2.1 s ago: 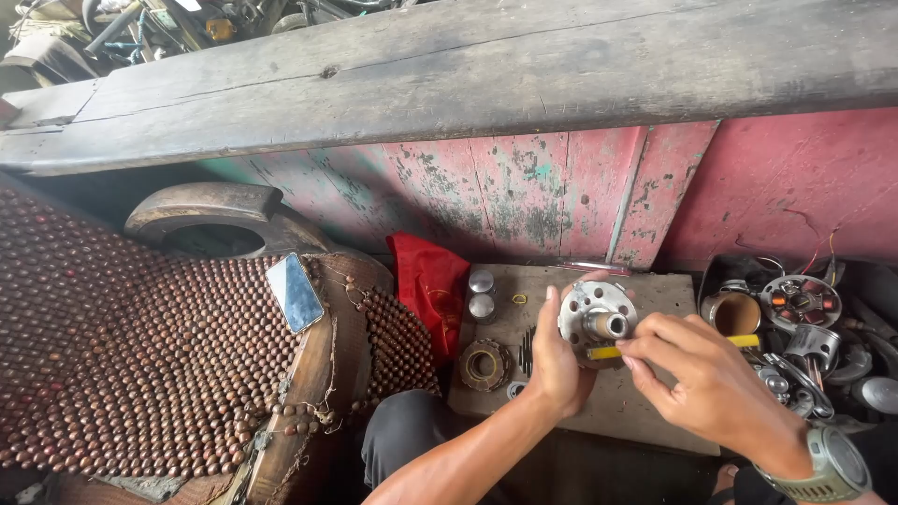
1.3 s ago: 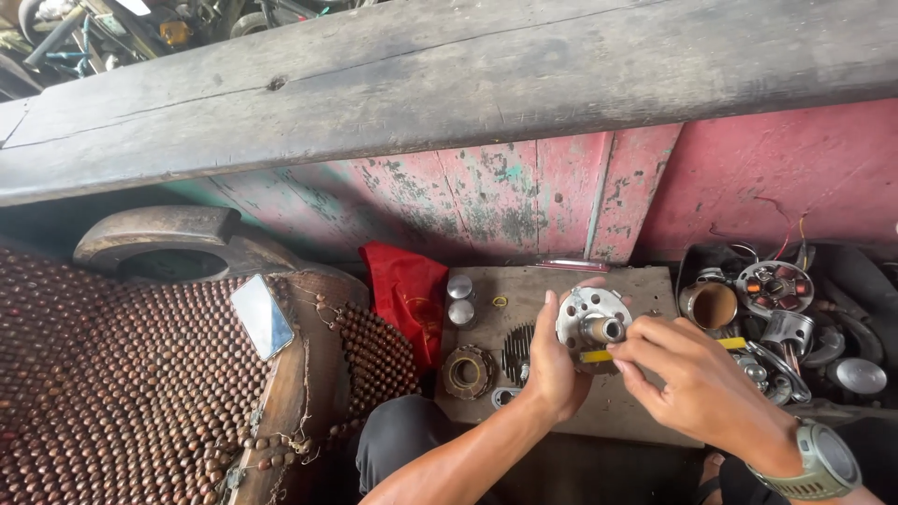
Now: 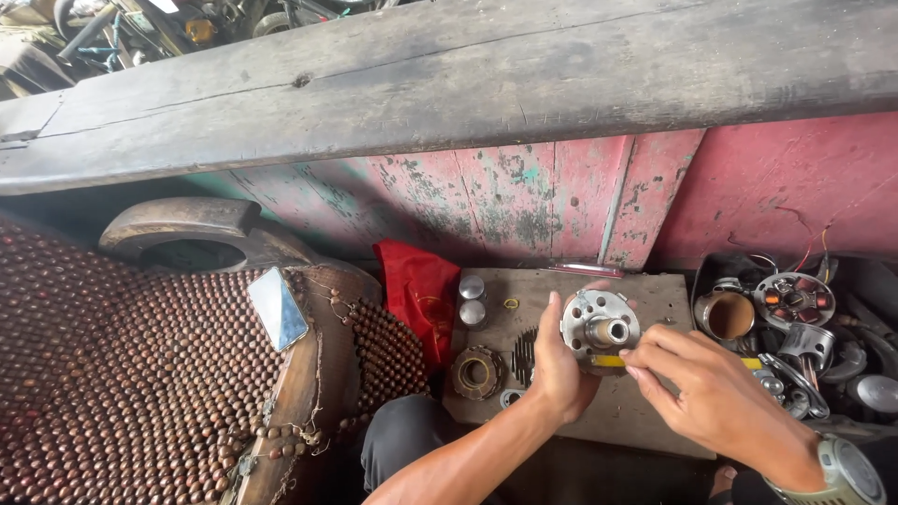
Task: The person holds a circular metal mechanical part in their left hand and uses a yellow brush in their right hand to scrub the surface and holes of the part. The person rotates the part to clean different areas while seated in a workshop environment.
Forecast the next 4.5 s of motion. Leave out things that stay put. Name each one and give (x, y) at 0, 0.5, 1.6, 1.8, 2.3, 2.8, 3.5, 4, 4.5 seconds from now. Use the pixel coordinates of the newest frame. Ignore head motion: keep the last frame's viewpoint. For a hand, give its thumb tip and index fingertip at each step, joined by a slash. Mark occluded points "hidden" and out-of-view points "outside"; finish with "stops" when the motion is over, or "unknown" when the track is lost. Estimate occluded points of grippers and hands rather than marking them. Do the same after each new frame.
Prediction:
right hand: (631, 373)/(625, 364) (647, 368)/(638, 359) (638, 366)/(631, 359) (638, 369)/(630, 361) (626, 381)/(620, 376) (630, 379)/(620, 368) (633, 382)/(624, 372) (636, 378)/(627, 371) (651, 368)/(648, 364)

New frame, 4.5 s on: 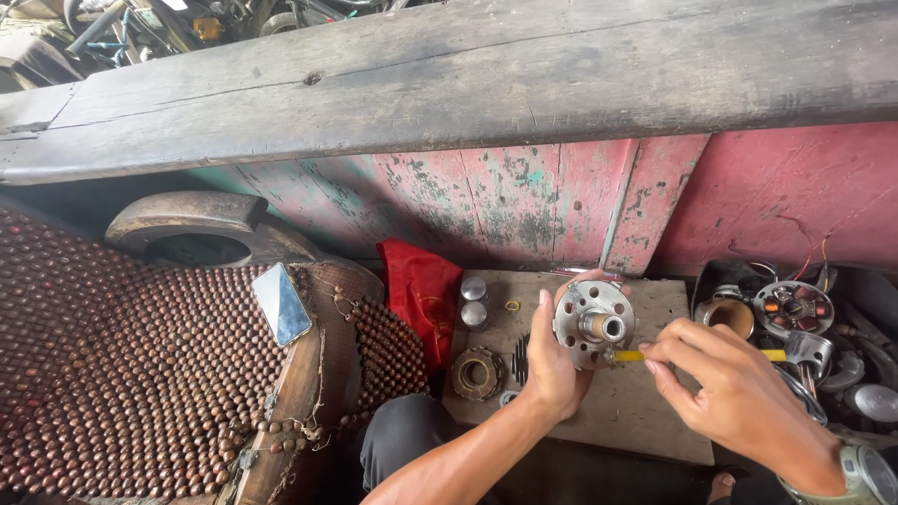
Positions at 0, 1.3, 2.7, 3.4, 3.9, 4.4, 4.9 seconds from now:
right hand: (653, 365)/(650, 361) (651, 362)/(650, 358) (647, 367)/(646, 363) (644, 370)/(643, 371) stops

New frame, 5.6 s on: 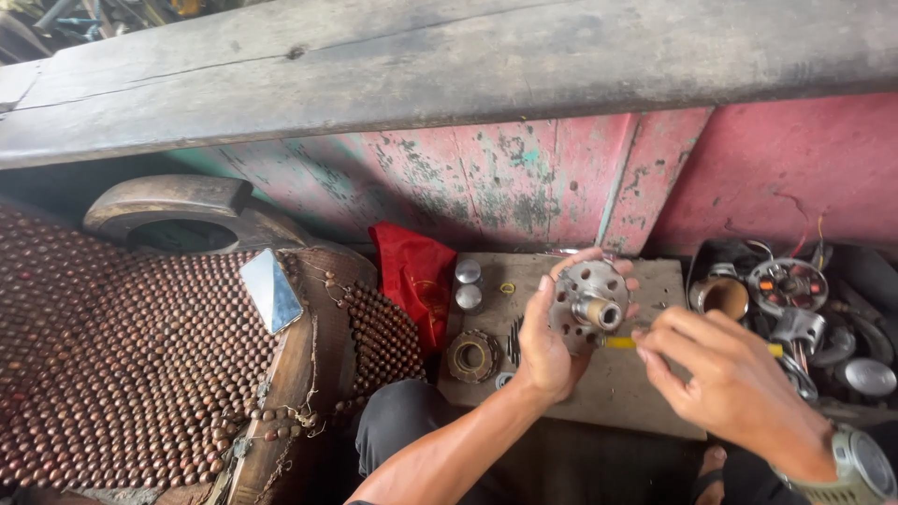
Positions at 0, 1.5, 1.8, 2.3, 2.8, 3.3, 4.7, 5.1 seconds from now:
round perforated metal hub with shaft: (588, 306) (584, 301) (584, 302) (583, 303) (602, 309) (602, 319) (611, 329) (611, 328)
yellow brush: (626, 342) (622, 342) (632, 336) (626, 342) (654, 313) (651, 317) stops
left hand: (549, 278)/(600, 253) (538, 274)/(590, 248) (537, 275)/(591, 250) (538, 277)/(591, 250) (560, 278)/(617, 262) (562, 285)/(623, 269) (579, 288)/(639, 279) (575, 284)/(643, 279)
right hand: (644, 349)/(642, 352) (642, 350)/(654, 370) (654, 341)/(671, 367) (643, 346)/(658, 369) (673, 321)/(675, 320) (670, 322)/(669, 336) (671, 323)/(681, 348) (676, 322)/(687, 347)

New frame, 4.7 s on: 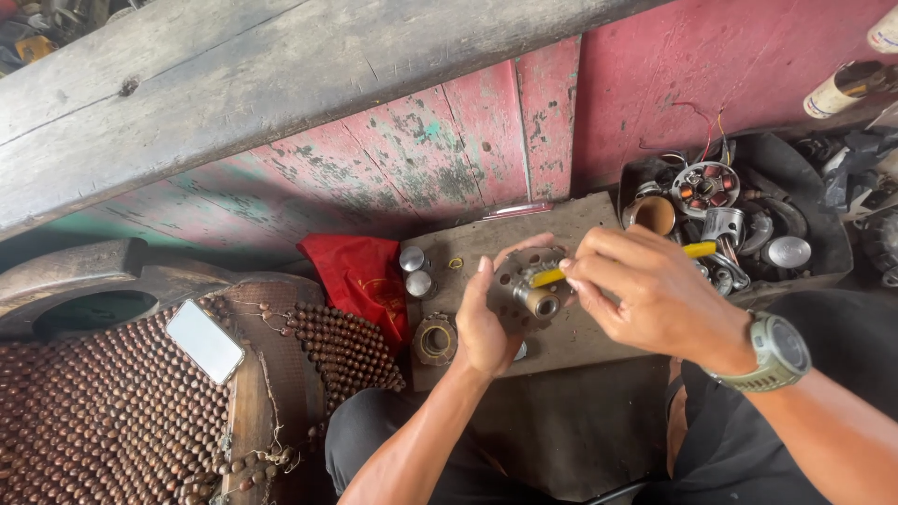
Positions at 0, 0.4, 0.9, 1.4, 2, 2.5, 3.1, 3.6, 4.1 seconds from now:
round perforated metal hub with shaft: (528, 289) (526, 289) (529, 292) (525, 290) (527, 298) (521, 294) (522, 289) (511, 280) (509, 277)
yellow brush: (553, 275) (557, 274) (545, 281) (552, 275) (538, 286) (546, 274) (545, 276) (552, 270) (553, 290)
left hand: (486, 260)/(545, 233) (479, 257)/(546, 232) (486, 255)/(550, 235) (469, 249)/(551, 236) (465, 239)/(547, 245) (447, 237)/(543, 239) (453, 239)/(548, 236) (466, 240)/(527, 225) (462, 243)/(518, 223)
right hand: (573, 271)/(587, 293) (578, 268)/(592, 289) (565, 278)/(575, 303) (572, 273)/(588, 294) (559, 282)/(565, 298) (569, 274)/(580, 289) (563, 277)/(585, 303) (571, 270)/(591, 296) (572, 286)/(586, 302)

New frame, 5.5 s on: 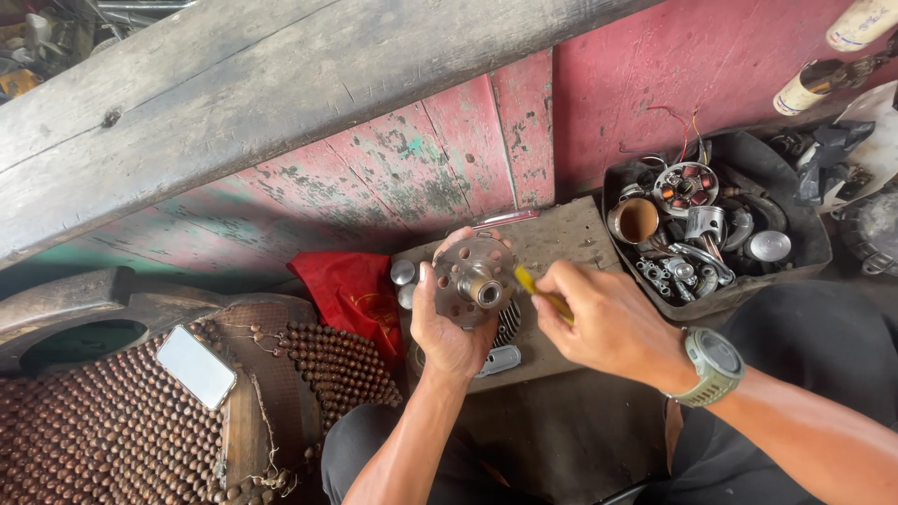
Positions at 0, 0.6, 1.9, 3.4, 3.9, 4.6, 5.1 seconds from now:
round perforated metal hub with shaft: (474, 282) (473, 282) (490, 286) (527, 303) (533, 308) (535, 312) (529, 301)
yellow brush: (533, 288) (526, 290) (535, 265) (529, 279) (531, 286) (524, 305) (532, 288)
left hand: (424, 267)/(470, 228) (417, 269)/(466, 229) (439, 259)/(491, 231) (475, 252)/(528, 252) (508, 269)/(551, 268) (509, 279)/(539, 272) (486, 254)/(530, 250)
right hand: (543, 299)/(545, 301) (532, 304)/(535, 300) (551, 274)/(560, 291) (545, 279)/(561, 299) (547, 284)/(560, 296) (542, 299)/(554, 310) (550, 283)/(551, 295)

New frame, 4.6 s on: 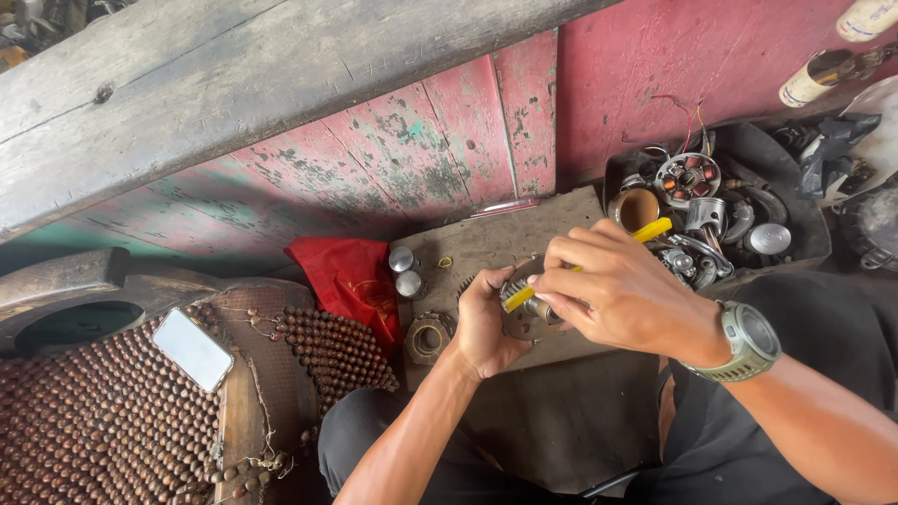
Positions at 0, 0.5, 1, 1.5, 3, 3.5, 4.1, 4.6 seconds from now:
round perforated metal hub with shaft: (535, 302) (529, 291) (496, 264) (477, 265) (463, 269) stops
yellow brush: (525, 295) (533, 277) (502, 303) (515, 302) (528, 268) (518, 290) (519, 295) (532, 272)
left hand: (510, 269)/(540, 262) (487, 243)/(531, 240) (447, 251)/(495, 210) (426, 254)/(468, 204) (408, 259)/(454, 210) (412, 259)/(457, 213) (416, 257)/(464, 212) (418, 259)/(465, 215)
right hand: (543, 289)/(555, 300) (551, 272)/(552, 285) (522, 303)/(525, 313) (537, 302)/(545, 310) (547, 271)/(561, 286) (537, 289)/(551, 305) (537, 293)/(554, 311) (551, 275)/(566, 293)

